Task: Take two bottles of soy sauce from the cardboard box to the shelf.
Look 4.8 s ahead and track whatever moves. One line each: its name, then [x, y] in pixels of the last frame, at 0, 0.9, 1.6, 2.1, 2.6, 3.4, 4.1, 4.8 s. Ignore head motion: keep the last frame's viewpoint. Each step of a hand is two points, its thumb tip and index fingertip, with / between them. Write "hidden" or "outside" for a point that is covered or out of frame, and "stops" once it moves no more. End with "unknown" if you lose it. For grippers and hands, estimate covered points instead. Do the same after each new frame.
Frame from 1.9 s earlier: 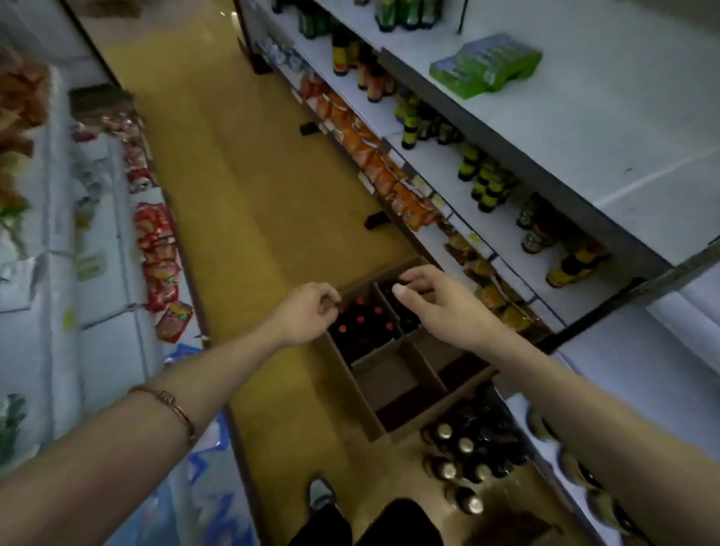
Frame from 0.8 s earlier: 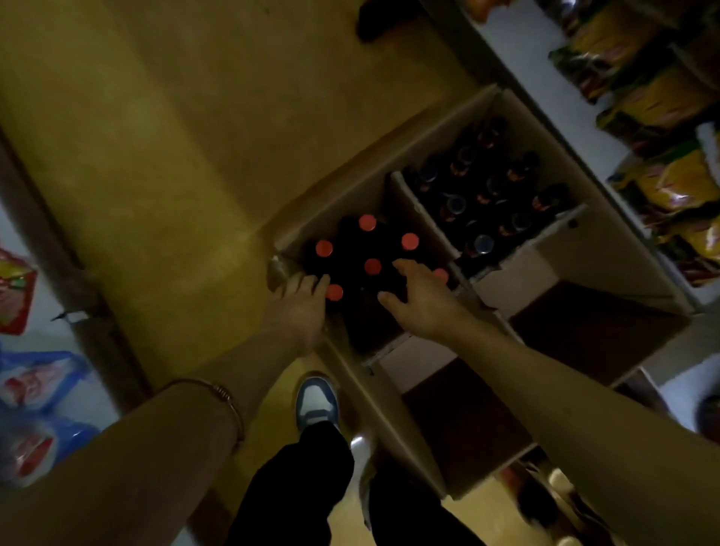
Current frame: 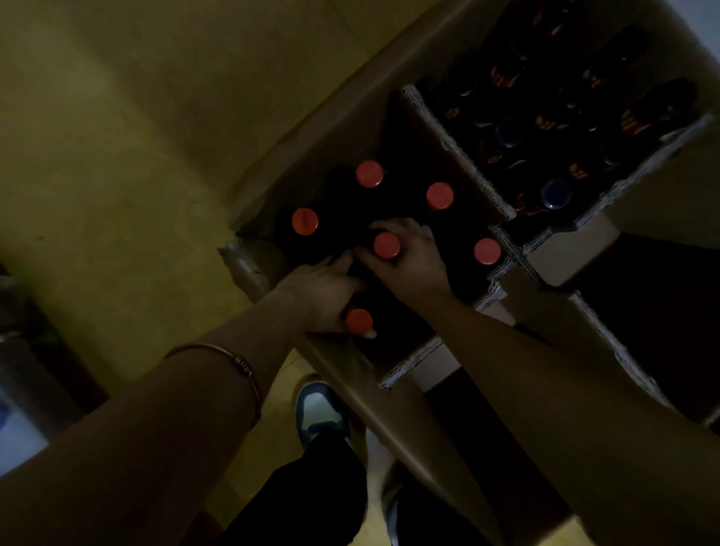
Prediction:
red-capped soy sauce bottle: [359, 323] [394, 367] hidden hidden hidden hidden hidden hidden
red-capped soy sauce bottle: [384, 263] [613, 319] hidden hidden hidden hidden hidden hidden
left hand: [372, 333]/[377, 280] [444, 302]/[424, 311] unknown
right hand: [359, 252]/[371, 227] [664, 191]/[626, 258] unknown

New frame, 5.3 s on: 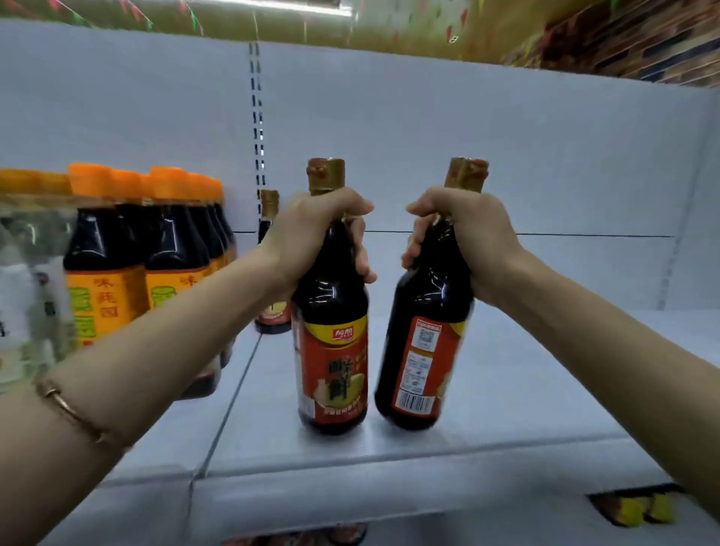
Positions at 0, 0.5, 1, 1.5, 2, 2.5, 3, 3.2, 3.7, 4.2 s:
red-capped soy sauce bottle: [331, 315] [295, 301] [297, 291] [285, 288] [268, 285] [272, 280] [272, 280] [272, 280] [280, 283] [280, 283]
red-capped soy sauce bottle: [430, 313] [369, 295] [358, 288] [348, 287] [335, 284] [326, 281] [324, 279] [324, 279] [333, 281] [333, 281]
left hand: [371, 213]/[361, 242] [319, 222]/[317, 242] [324, 263]/[295, 243] [309, 304]/[271, 257] [293, 307]/[250, 259] [295, 303]/[258, 272] [290, 302]/[248, 267] [291, 301]/[250, 271] [284, 331]/[275, 317] outside
right hand: [407, 210]/[417, 228] [342, 225]/[347, 240] [338, 237]/[342, 241] [328, 293]/[340, 254] [321, 318]/[334, 249] [313, 310]/[331, 257] [311, 310]/[331, 258] [306, 307]/[335, 254] [327, 308]/[329, 277] outside

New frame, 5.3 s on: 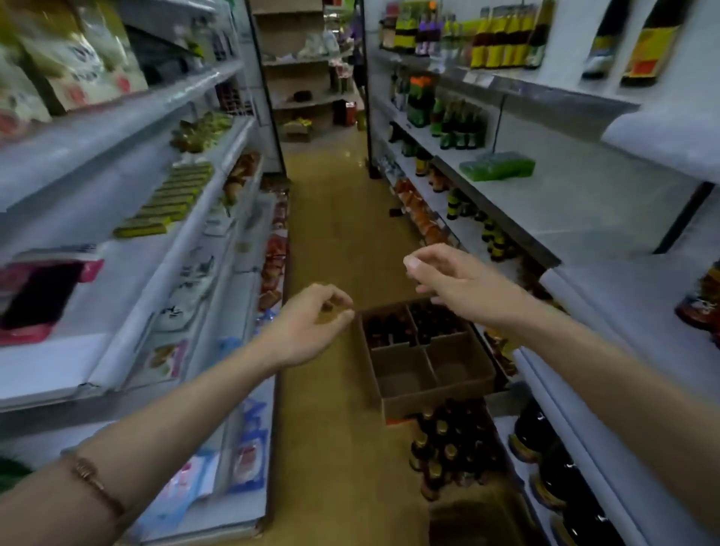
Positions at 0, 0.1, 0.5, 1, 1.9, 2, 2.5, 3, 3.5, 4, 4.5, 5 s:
red-capped soy sauce bottle: [377, 335] [377, 335] [377, 335] [377, 335] [377, 335] [377, 335] [374, 335] [380, 345] [375, 337] [388, 303] [407, 243] [431, 177]
red-capped soy sauce bottle: hidden hidden [391, 328] [391, 328] [391, 328] [391, 328] [391, 328] [394, 336] [388, 327] [410, 299] [442, 247] [450, 182]
left hand: [354, 309]/[356, 305] [349, 270]/[348, 274] [323, 255]/[322, 252] [355, 238]/[356, 239] [373, 295]/[377, 289] [372, 302]/[375, 294] [376, 324]/[377, 319] [387, 331]/[382, 328] [379, 326]/[381, 323] [395, 286]/[397, 283] [421, 217]/[416, 221] [434, 141]/[428, 155]
right hand: [400, 251]/[400, 255] [376, 228]/[378, 234] [348, 217]/[353, 224] [372, 210]/[384, 217] [386, 286]/[395, 287] [386, 293]/[396, 294] [385, 315]/[393, 316] [386, 318]/[392, 320] [383, 311]/[389, 312] [405, 274]/[405, 277] [438, 213]/[437, 216] [443, 135]/[438, 144]

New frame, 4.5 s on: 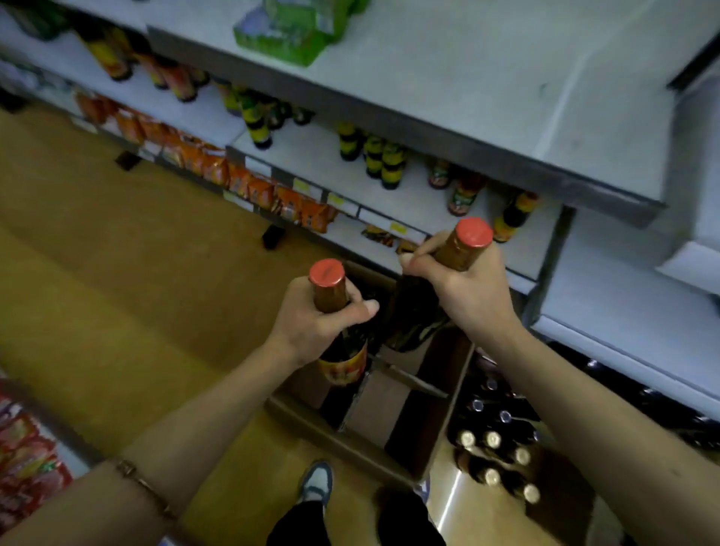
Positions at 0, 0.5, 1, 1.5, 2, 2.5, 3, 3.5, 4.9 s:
red-capped soy sauce bottle: [340, 335] [464, 249] hidden hidden hidden hidden hidden hidden hidden
red-capped soy sauce bottle: [425, 298] outside hidden hidden hidden hidden hidden hidden hidden

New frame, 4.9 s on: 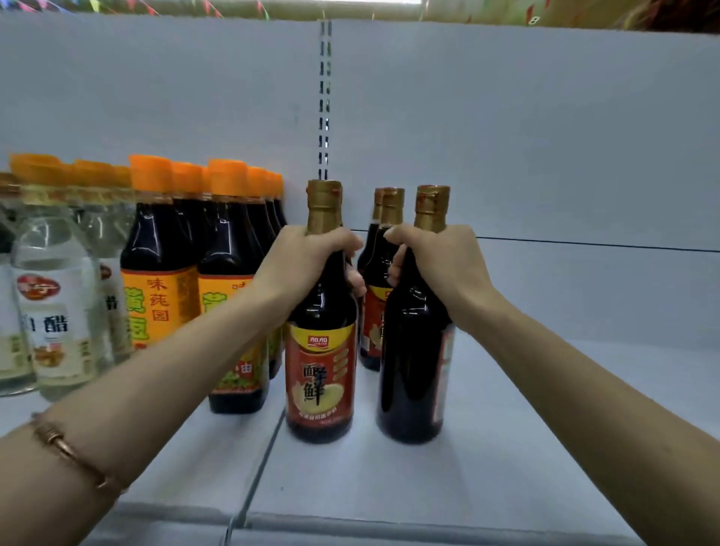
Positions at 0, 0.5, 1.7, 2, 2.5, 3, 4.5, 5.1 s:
red-capped soy sauce bottle: [322, 329] [331, 325] [327, 309] [329, 306] [331, 302] [327, 305] hidden hidden
red-capped soy sauce bottle: [419, 330] [412, 327] [406, 326] [401, 314] [395, 309] [395, 311] hidden hidden
left hand: [359, 239]/[357, 258] [369, 260]/[329, 232] [353, 365]/[313, 307] [355, 357]/[314, 305] [356, 356]/[311, 306] [345, 346]/[299, 322] unknown
right hand: [390, 232]/[391, 267] [398, 226]/[399, 266] [393, 368]/[409, 288] [378, 358]/[406, 308] [371, 350]/[402, 305] [381, 335]/[415, 308] unknown

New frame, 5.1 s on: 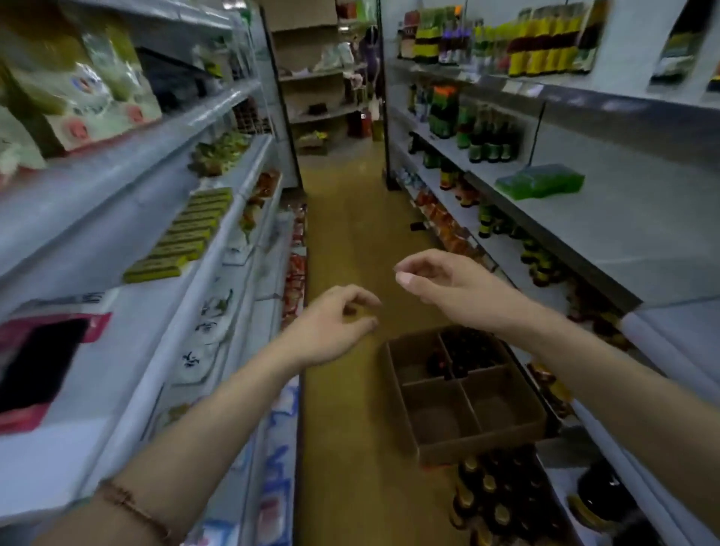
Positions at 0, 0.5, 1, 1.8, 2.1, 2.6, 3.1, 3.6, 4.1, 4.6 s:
red-capped soy sauce bottle: [434, 364] [434, 364] [434, 364] [434, 364] [434, 364] [430, 362] [431, 360] [422, 347] [440, 296] [463, 243]
red-capped soy sauce bottle: [442, 370] [442, 370] [442, 370] [442, 370] [442, 370] [437, 374] [434, 376] [434, 356] [464, 303] [483, 245]
left hand: [379, 316]/[385, 300] [401, 249]/[406, 239] [431, 246]/[440, 243] [438, 317]/[447, 316] [426, 345]/[441, 342] [427, 368]/[437, 362] [435, 368]/[440, 364] [423, 356]/[428, 351] [447, 304]/[450, 299] [482, 245]/[479, 249]
right hand: [394, 270]/[391, 263] [424, 218]/[425, 220] [450, 220]/[461, 223] [455, 316]/[464, 320] [441, 348]/[452, 352] [433, 372]/[440, 369] [431, 368]/[439, 368] [436, 347]/[438, 351] [471, 289]/[468, 295] [495, 227]/[487, 232]

